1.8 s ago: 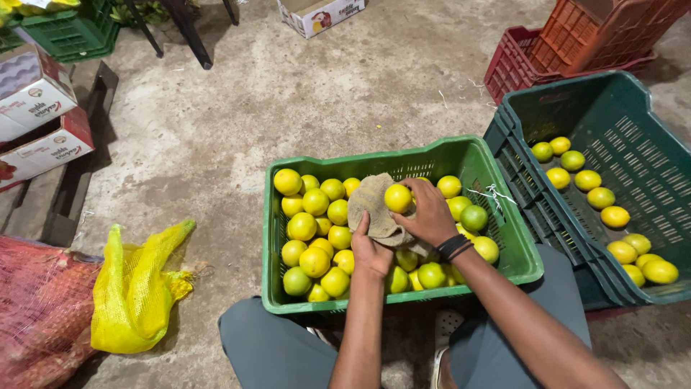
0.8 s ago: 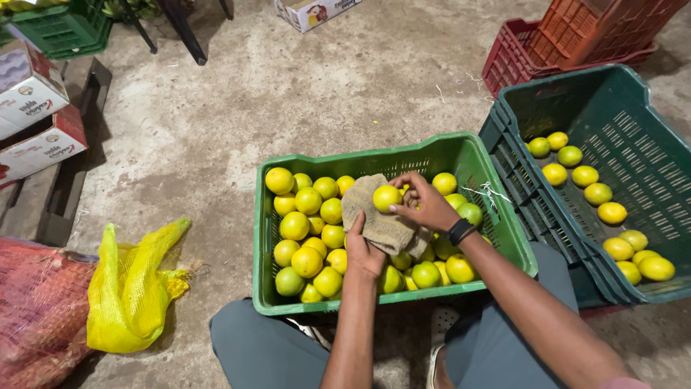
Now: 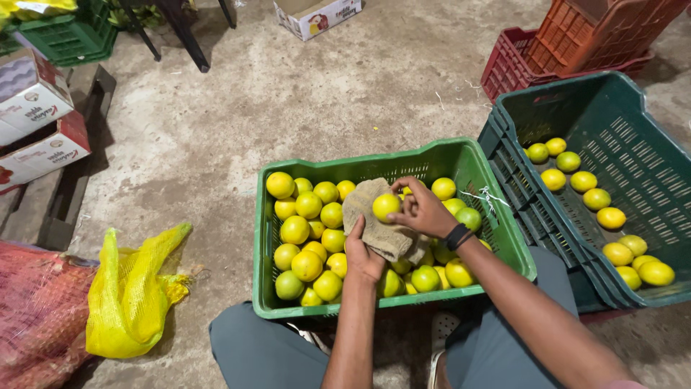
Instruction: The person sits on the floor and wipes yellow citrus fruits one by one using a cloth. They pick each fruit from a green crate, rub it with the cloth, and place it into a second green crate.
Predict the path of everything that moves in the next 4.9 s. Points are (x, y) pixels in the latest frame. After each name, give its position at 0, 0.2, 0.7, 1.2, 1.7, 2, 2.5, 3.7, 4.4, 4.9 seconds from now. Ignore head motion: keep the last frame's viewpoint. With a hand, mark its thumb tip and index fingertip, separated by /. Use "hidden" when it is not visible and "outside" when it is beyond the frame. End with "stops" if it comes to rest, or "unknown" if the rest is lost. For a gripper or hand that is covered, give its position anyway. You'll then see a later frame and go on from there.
yellow citrus fruit: (387, 207) (379, 214) (387, 203) (386, 206) (382, 211) (381, 203) (379, 207) (379, 220) stops
right hand: (388, 219)/(391, 190) (385, 232)/(381, 198) (383, 219)/(385, 187) (386, 221)/(387, 189) (390, 218)/(387, 184) (385, 220)/(383, 186) (384, 220)/(379, 191) (383, 233)/(376, 206) (386, 223)/(381, 189) (383, 233)/(378, 195)

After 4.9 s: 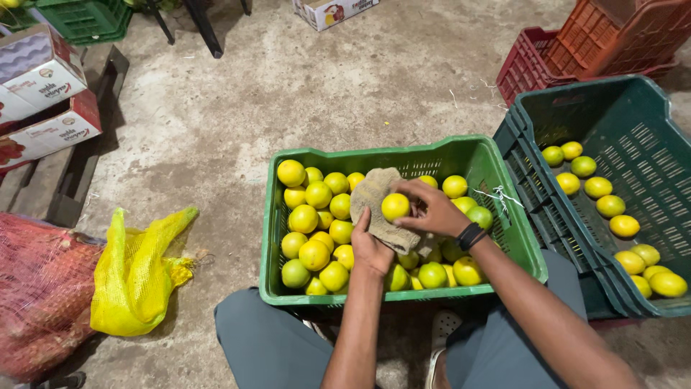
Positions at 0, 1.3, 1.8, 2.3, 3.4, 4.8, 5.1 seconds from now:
right hand: (396, 224)/(393, 186) (395, 225)/(391, 190) (393, 229)/(385, 205) (395, 231)/(386, 197) (392, 223)/(396, 191) stops

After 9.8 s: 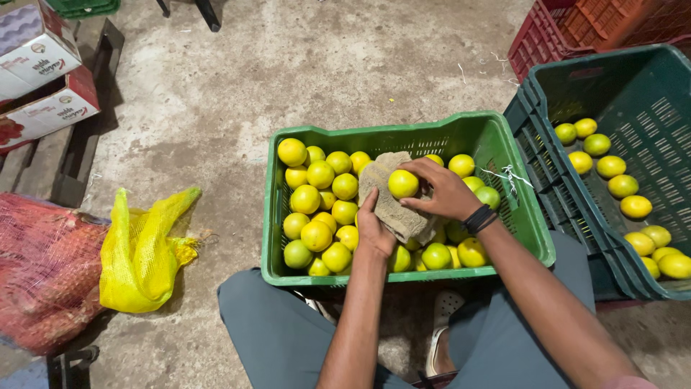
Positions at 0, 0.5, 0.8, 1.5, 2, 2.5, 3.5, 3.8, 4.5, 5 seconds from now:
beige wiping cloth: (392, 196) (390, 193) (383, 182) (383, 182) (397, 181) (388, 180) stops
yellow citrus fruit: (403, 184) (406, 170) (403, 176) (397, 188) (469, 138) (595, 195) hidden hidden hidden hidden
yellow-green citrus fruit: hidden hidden hidden hidden hidden hidden (434, 154) (398, 190) stops
left hand: (374, 189)/(392, 178) (371, 187)/(389, 175) (366, 187)/(384, 171) (366, 187)/(383, 172) (365, 187)/(386, 170) (354, 188)/(375, 170) (367, 187)/(378, 172) (372, 188)/(389, 172) stops
right hand: (402, 204)/(401, 167) (402, 189)/(408, 153) (395, 197)/(401, 154) (399, 210)/(392, 169) (453, 157)/(480, 124) (452, 168)/(458, 151) (426, 174)/(438, 136) (400, 202)/(399, 172) (400, 207)/(395, 171) (406, 206)/(395, 173)

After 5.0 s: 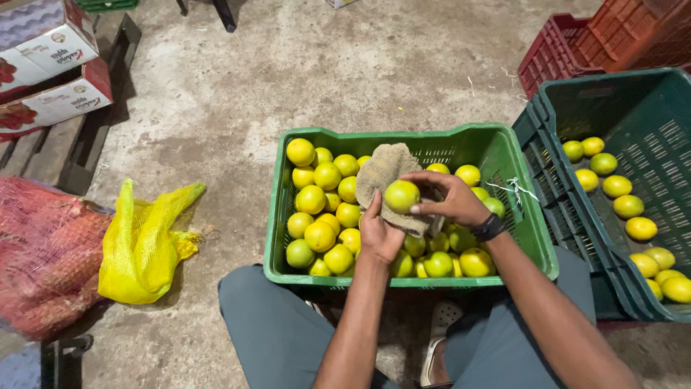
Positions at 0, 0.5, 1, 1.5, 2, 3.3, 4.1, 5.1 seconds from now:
yellow-green citrus fruit: (402, 196) (402, 199) (406, 195) (406, 186) (410, 176) (411, 186) (405, 192) (404, 193)
right hand: (412, 210)/(402, 176) (407, 202)/(407, 181) (404, 207)/(401, 177) (402, 204)/(405, 169) (407, 196)/(415, 158) (406, 206)/(412, 170) (406, 205)/(407, 175) (403, 211)/(401, 174)

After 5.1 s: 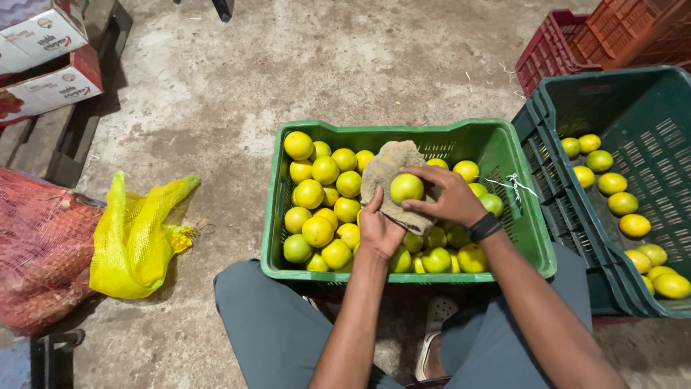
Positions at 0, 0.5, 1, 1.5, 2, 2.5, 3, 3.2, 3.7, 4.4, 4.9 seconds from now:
beige wiping cloth: (396, 185) (398, 188) (399, 189) (399, 191) (399, 191) (402, 193) (411, 207) (409, 201) (408, 204) (402, 203) (402, 201)
yellow-green citrus fruit: (406, 188) (413, 181) (418, 174) (423, 173) (419, 180) (421, 190) (423, 174) (414, 197) (418, 180) (417, 186) (418, 178)
right hand: (405, 206)/(404, 169) (408, 202)/(410, 162) (414, 186)/(422, 157) (414, 192)/(424, 159) (415, 199)/(418, 161) (419, 197)/(418, 169) (417, 192)/(426, 159) (418, 205)/(410, 173) (416, 202)/(416, 160) (412, 204)/(416, 170) (414, 198)/(422, 161)

